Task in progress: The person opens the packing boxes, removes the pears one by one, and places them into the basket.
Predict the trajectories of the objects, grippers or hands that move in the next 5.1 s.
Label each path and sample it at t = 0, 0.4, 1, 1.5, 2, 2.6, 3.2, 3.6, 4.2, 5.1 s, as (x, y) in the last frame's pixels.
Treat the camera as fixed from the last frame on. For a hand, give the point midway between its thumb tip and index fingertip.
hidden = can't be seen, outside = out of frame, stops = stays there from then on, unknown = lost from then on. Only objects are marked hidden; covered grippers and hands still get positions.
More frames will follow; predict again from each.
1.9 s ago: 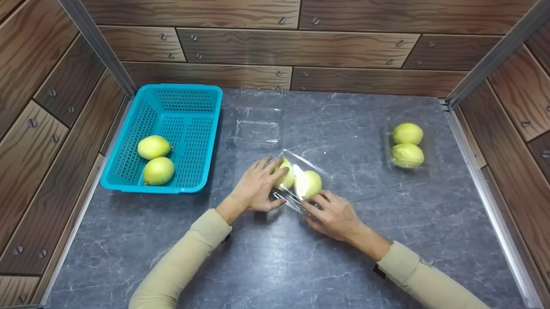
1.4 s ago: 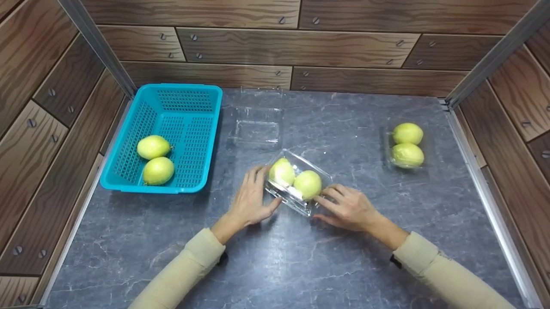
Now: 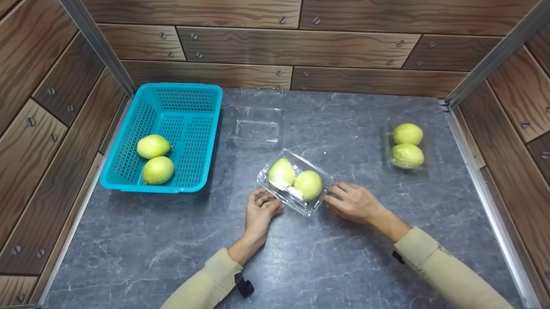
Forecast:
left hand: (282, 198) (285, 198) (287, 198) (288, 198) (289, 198) (288, 197) (288, 198) (289, 198) (286, 200) (268, 176)
right hand: (331, 201) (332, 201) (330, 201) (327, 204) (324, 207) (323, 208) (324, 208) (324, 207) (337, 188) (349, 178)

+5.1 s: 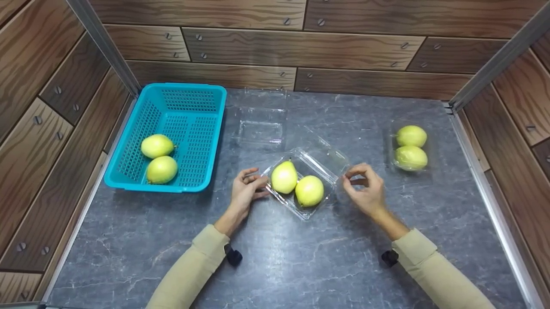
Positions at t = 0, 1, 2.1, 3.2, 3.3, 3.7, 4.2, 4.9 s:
clear plastic clamshell box: (303, 176) (308, 172) (315, 170) (317, 171) (317, 171) (317, 174) stops
yellow-green pear: (284, 178) (284, 178) (290, 187) (300, 192) stops
yellow-green pear: (309, 191) (309, 191) (319, 194) (328, 191) stops
left hand: (271, 177) (277, 168) (287, 180) (294, 189) stops
right hand: (352, 180) (356, 173) (360, 163) (356, 152) (355, 152) (351, 152) (350, 155) (350, 169)

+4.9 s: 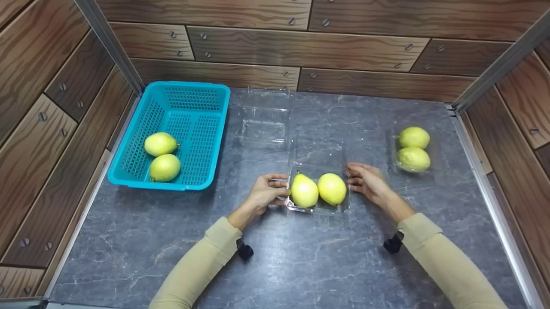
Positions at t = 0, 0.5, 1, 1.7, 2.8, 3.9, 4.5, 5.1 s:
left hand: (297, 189) (297, 189) (297, 189) (298, 180) (318, 200) (321, 198) stops
right hand: (352, 169) (354, 180) (355, 185) stops

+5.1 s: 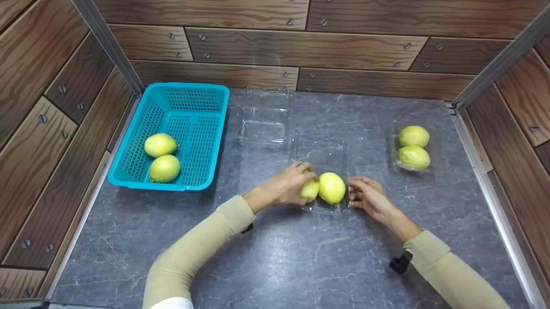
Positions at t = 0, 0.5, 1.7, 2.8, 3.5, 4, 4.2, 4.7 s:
yellow-green pear: (307, 189) (298, 178) (196, 164) (195, 154) (195, 160) (193, 162) (193, 165) (192, 170)
left hand: (319, 194) (311, 186) (215, 171) (211, 158) (212, 164) (210, 166) (210, 168) (218, 155)

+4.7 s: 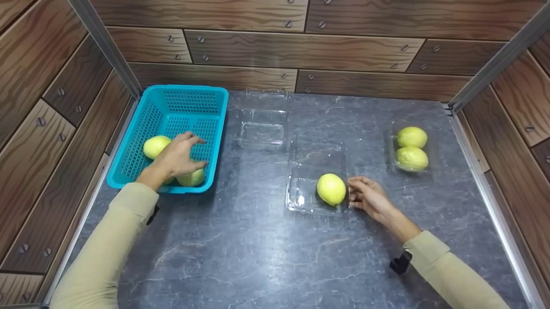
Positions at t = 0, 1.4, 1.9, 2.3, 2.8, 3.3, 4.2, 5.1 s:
yellow-green pear: (332, 189) (332, 189) (332, 189) (332, 189) (332, 189) (333, 190) (327, 192) (306, 183)
left hand: (218, 157) (313, 184) (328, 190) (335, 193) (338, 194) (343, 198) (338, 201) (317, 194)

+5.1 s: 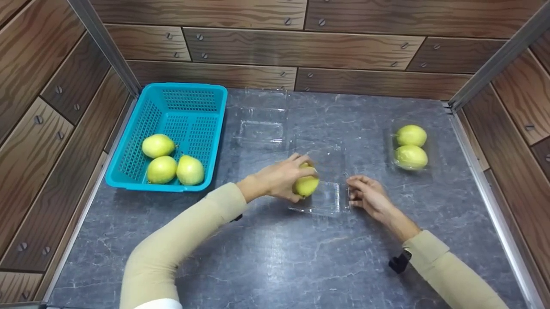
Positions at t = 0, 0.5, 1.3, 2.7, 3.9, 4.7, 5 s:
yellow-green pear: (305, 181) (277, 157) (214, 127) (201, 148) (197, 151) stops
left hand: (316, 192) (291, 170) (231, 137) (218, 154) (223, 153) (219, 186) (216, 189)

